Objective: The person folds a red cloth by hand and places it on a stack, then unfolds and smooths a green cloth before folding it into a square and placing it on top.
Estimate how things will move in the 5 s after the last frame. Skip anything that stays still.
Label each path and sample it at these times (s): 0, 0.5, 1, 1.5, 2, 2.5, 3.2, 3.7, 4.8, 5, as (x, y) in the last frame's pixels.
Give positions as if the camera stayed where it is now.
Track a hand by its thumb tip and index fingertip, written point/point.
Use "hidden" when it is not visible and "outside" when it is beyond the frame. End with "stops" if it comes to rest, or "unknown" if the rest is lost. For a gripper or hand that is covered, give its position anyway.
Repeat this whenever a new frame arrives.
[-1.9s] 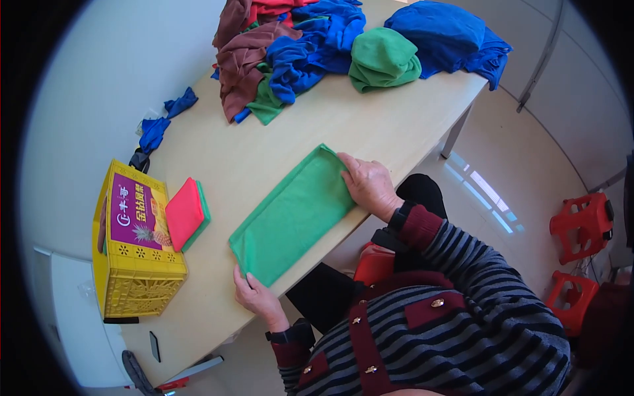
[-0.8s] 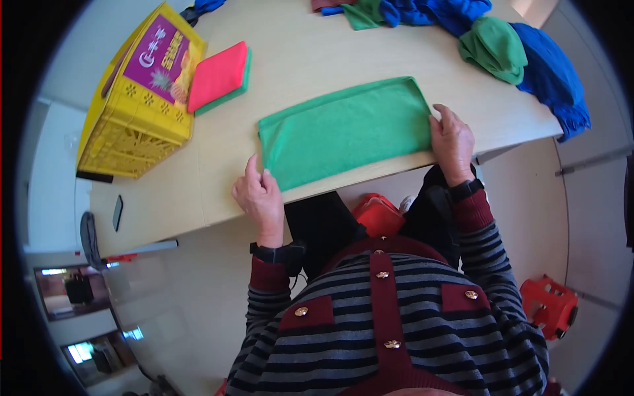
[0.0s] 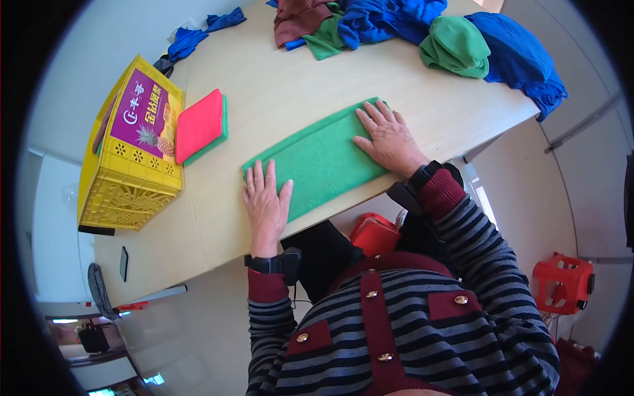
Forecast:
folded green cloth: (322, 160) (325, 168) (330, 168) (327, 168) (330, 171) (323, 172) (300, 168) (354, 149) stops
left hand: (291, 182)/(270, 162) (292, 189)/(270, 169) (319, 180)/(304, 155) (279, 184)/(258, 165) (266, 195)/(254, 200) (255, 190)/(239, 171) (230, 158)/(212, 135) (355, 116)/(339, 91) (333, 165)/(324, 139) (333, 169)/(325, 142)
right hand: (358, 137)/(363, 109) (365, 147)/(368, 119) (334, 172)/(332, 142) (381, 139)/(383, 114) (338, 170)/(344, 132) unknown

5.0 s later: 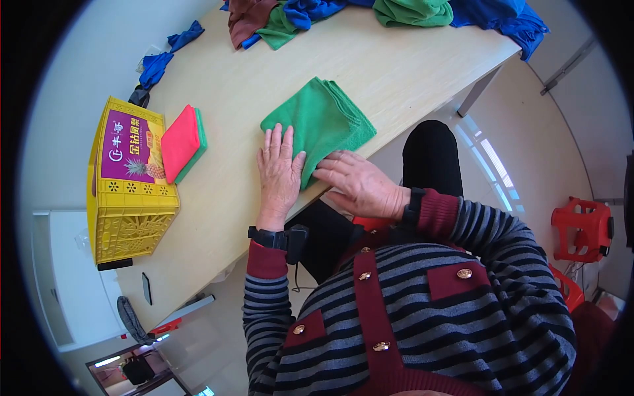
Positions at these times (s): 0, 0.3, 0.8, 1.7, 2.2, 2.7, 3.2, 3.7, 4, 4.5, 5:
folded green cloth: (317, 128) (317, 127) (313, 124) (316, 119) (315, 127) (312, 130) (312, 128) (312, 127) (312, 127) (311, 132) (291, 152)
left hand: (302, 153)/(288, 128) (305, 153)/(290, 128) (312, 161)/(294, 132) (327, 161)/(301, 128) (303, 156)/(279, 131) (293, 139)/(267, 121) (307, 366)/(299, 353) outside/(345, 393) outside (266, 150)/(260, 144) (326, 197)/(301, 157)
right hand: (330, 197)/(318, 169) (355, 116)/(358, 108) (351, 123)/(345, 98) (307, 143)/(306, 111) (314, 133)/(316, 100) unknown

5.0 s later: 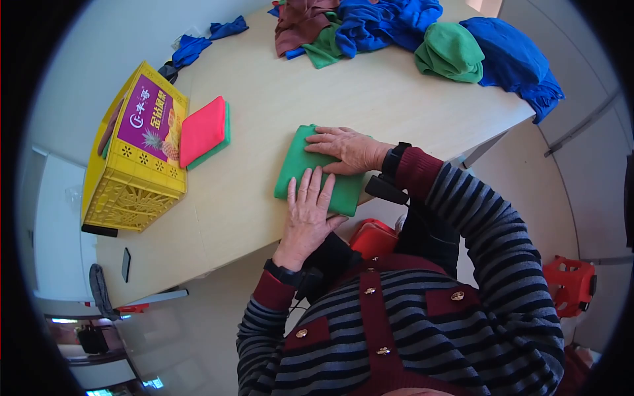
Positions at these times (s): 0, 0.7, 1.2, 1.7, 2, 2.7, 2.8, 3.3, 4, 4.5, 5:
folded green cloth: (320, 168) (326, 152) (328, 147) (329, 150) (330, 152) (330, 153) (331, 153) (331, 153) (329, 153) (326, 154) (326, 159)
left hand: (343, 217)/(331, 176) (330, 169)/(313, 143) (337, 159)/(319, 133) stops
right hand: (324, 173)/(308, 149) (322, 162)/(324, 133) (327, 161)/(331, 127) (329, 154)/(338, 119) (330, 154)/(338, 120) (329, 153)/(338, 120) (329, 154)/(338, 121) (329, 155)/(336, 123) (326, 158)/(325, 129) (324, 156)/(326, 127) (329, 158)/(335, 126)

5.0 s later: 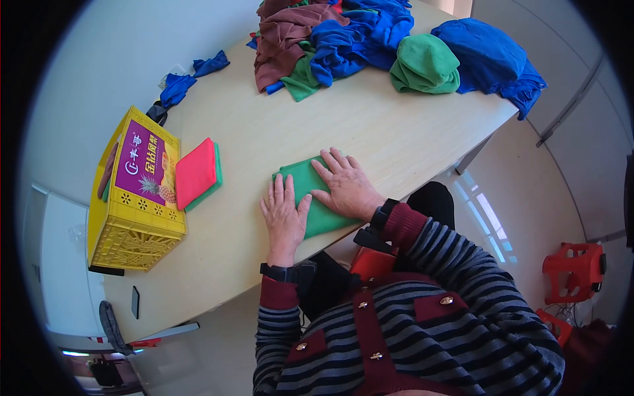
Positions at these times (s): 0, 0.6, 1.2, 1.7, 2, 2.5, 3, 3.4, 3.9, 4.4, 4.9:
folded green cloth: (312, 195) (308, 199) (311, 193) (308, 196) (310, 199) (312, 196) (313, 194) (313, 197) (315, 196) (314, 197) (300, 201)
left hand: (311, 199)/(288, 178) (282, 226)/(282, 212) (299, 208)/(278, 189) stops
right hand: (314, 193)/(317, 161) (336, 219)/(340, 189) unknown

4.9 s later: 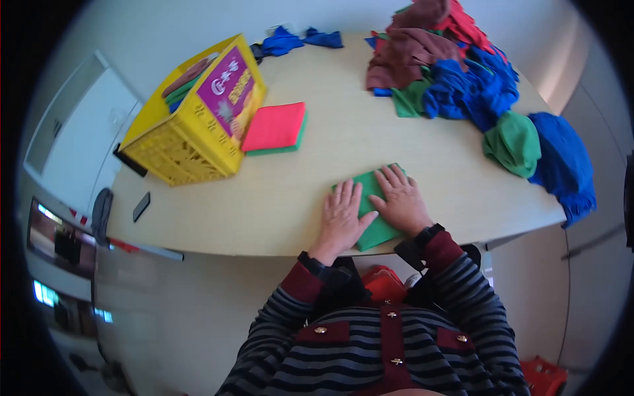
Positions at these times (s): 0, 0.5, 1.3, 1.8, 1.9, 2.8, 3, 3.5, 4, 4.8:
folded green cloth: (372, 205) (370, 209) (371, 213) (374, 206) (378, 206) (386, 209) (390, 208) (380, 212) (382, 209) (377, 211)
left hand: (373, 214)/(357, 184) (371, 219)/(349, 190) (373, 238)/(349, 207) (373, 232)/(354, 213) (383, 220)/(364, 192) (390, 217)/(376, 185) unknown
right hand: (373, 198)/(380, 172) (372, 200)/(374, 174) (384, 210)/(378, 191) (372, 219)/(380, 191) (375, 220)/(384, 192) (395, 200)/(407, 175) (398, 199)/(409, 174) (382, 201)/(393, 174) (380, 203)/(390, 179) (382, 205)/(389, 179)

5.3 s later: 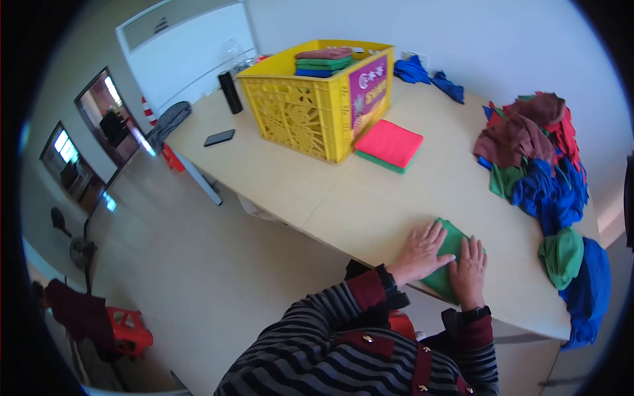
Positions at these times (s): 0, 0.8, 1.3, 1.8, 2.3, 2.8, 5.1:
left hand: (451, 259)/(444, 230) (451, 275)/(449, 243) (431, 287)/(449, 278) (426, 251)/(433, 235) (432, 260)/(433, 235) (432, 260)/(432, 235) unknown
right hand: (451, 258)/(466, 238) (454, 265)/(471, 248) (466, 257)/(481, 240) (457, 276)/(475, 259) (437, 253)/(451, 234) (467, 255)/(484, 243) (446, 253)/(457, 233)

